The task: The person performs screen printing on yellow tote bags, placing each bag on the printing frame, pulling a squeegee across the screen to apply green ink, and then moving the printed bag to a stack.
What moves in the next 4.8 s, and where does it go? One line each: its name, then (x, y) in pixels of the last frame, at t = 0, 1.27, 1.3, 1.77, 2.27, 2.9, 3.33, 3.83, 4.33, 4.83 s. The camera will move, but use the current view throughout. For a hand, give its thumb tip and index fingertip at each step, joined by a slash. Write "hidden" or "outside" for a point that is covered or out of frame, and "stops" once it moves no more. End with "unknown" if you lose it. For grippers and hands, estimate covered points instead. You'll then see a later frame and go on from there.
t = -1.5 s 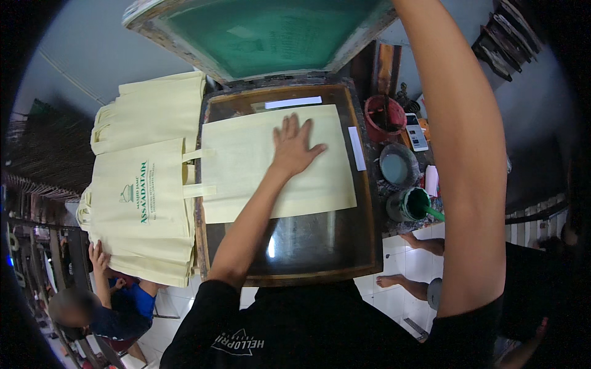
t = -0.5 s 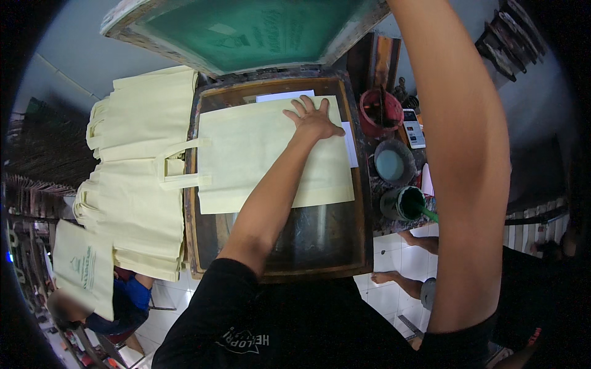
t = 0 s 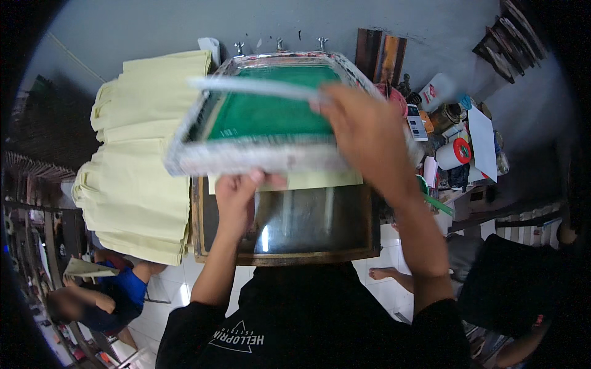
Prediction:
screen printing frame with green ink: (275, 109) (288, 138) (288, 137) (283, 133) (283, 133) (283, 133) (271, 94) (286, 14) (288, 7) (296, 8)
metal squeegee: (272, 90) (278, 76) (278, 75) (275, 87) (277, 136) (287, 190) (272, 70) hidden hidden hidden
yellow tote bag: (286, 179) (286, 179) (286, 179) (286, 179) (286, 179) (286, 179) (286, 179) (278, 139) (127, 174) (119, 189)
left hand: (258, 167)/(268, 161) (266, 220)/(281, 221) (265, 221)/(281, 221) (257, 95)/(253, 83) (255, 140)/(251, 135) (257, 217)/(230, 183) (223, 162)/(198, 140) (215, 145)/(208, 145) (70, 188)/(68, 192) (188, 156)/(193, 141)
right hand: (318, 107)/(329, 100) (296, 76)/(300, 70) (295, 74)/(300, 67) (284, 93)/(305, 84) (289, 142)/(312, 132) (310, 199)/(315, 191) (320, 82)/(338, 69) outside outside outside

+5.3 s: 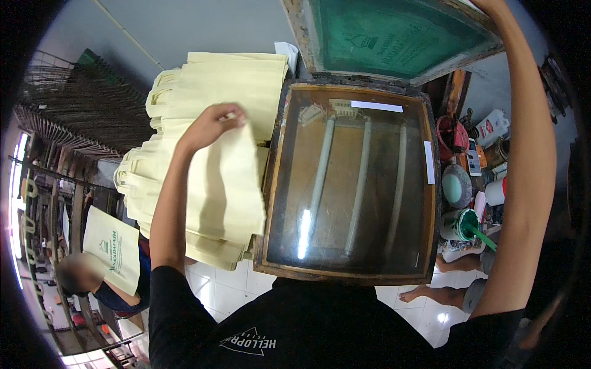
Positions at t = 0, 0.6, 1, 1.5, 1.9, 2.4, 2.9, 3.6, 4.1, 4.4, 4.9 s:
screen printing frame with green ink: (392, 35) (365, 34) (359, 34) (354, 38) (362, 50) (375, 71) (366, 156) (364, 162) (365, 157) stops
metal squeegee: hidden hidden hidden hidden hidden (393, 52) (363, 187) (356, 110) (355, 97) (355, 112) (356, 177)
yellow tote bag: (211, 180) (332, 170) (344, 161) (346, 161) (347, 162) (287, 157) stops
left hand: (247, 123)/(247, 120) (389, 164)/(379, 132) (410, 152)/(392, 119) unknown

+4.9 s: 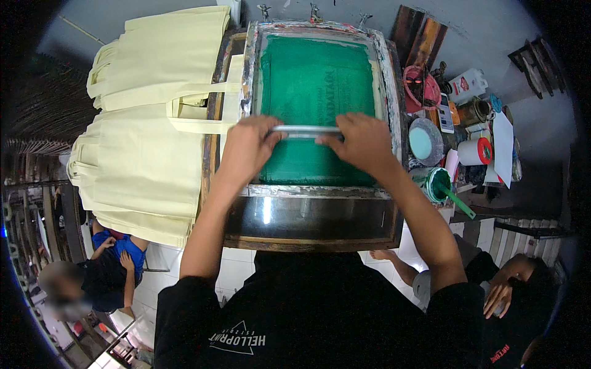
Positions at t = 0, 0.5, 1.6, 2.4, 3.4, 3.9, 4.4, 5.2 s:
screen printing frame with green ink: (319, 109) (319, 109) outside outside outside outside outside (318, 107)
metal squeegee: (307, 131) (310, 174) hidden hidden hidden hidden hidden (311, 147)
yellow tote bag: (232, 101) (232, 101) (269, 116) (73, 208) hidden hidden hidden hidden
yellow tote bag: (140, 164) (140, 164) (140, 164) (140, 164) (291, 128) (303, 116) (303, 113) (228, 115)
left hand: (281, 134)/(278, 127) (275, 196)/(251, 157) (183, 107)/(177, 109) (165, 191)/(165, 183) (372, 114)/(356, 79) (385, 103)/(359, 67) (387, 98)/(360, 60) (311, 196)/(315, 206)
right hand: (320, 142)/(345, 131) (340, 184)/(344, 175) unknown

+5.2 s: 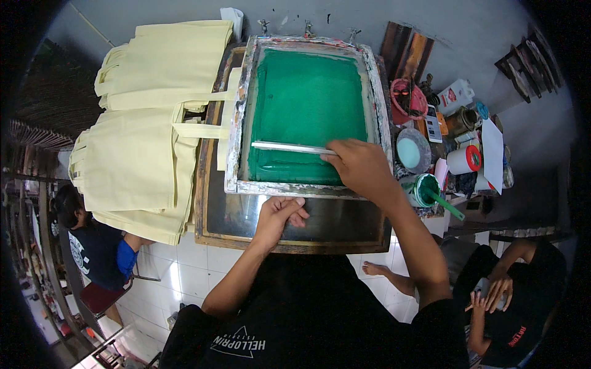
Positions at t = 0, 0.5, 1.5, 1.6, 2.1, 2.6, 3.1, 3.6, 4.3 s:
screen printing frame with green ink: (309, 115) (311, 119) (309, 115) (309, 115) (309, 115) (315, 93) outside outside outside
metal squeegee: (300, 149) (298, 100) (302, 86) (301, 95) (298, 175) (303, 125) hidden hidden hidden
yellow tote bag: (226, 120) (226, 120) (226, 120) (226, 120) (226, 120) (267, 118) (307, 118) (164, 142) (68, 229)
left hand: (300, 198)/(305, 209) (300, 205)/(303, 210) (285, 87)/(282, 80) (284, 97)/(281, 89) (274, 180)/(274, 172) (253, 164)/(170, 116) (241, 138)/(221, 124) (86, 158)/(86, 159) (199, 96)/(199, 85)
right hand: (327, 158)/(335, 153) (317, 107)/(324, 99) (311, 92)/(332, 87) (312, 102)/(332, 97) (316, 181)/(330, 173) (358, 137)/(358, 121) outside outside outside

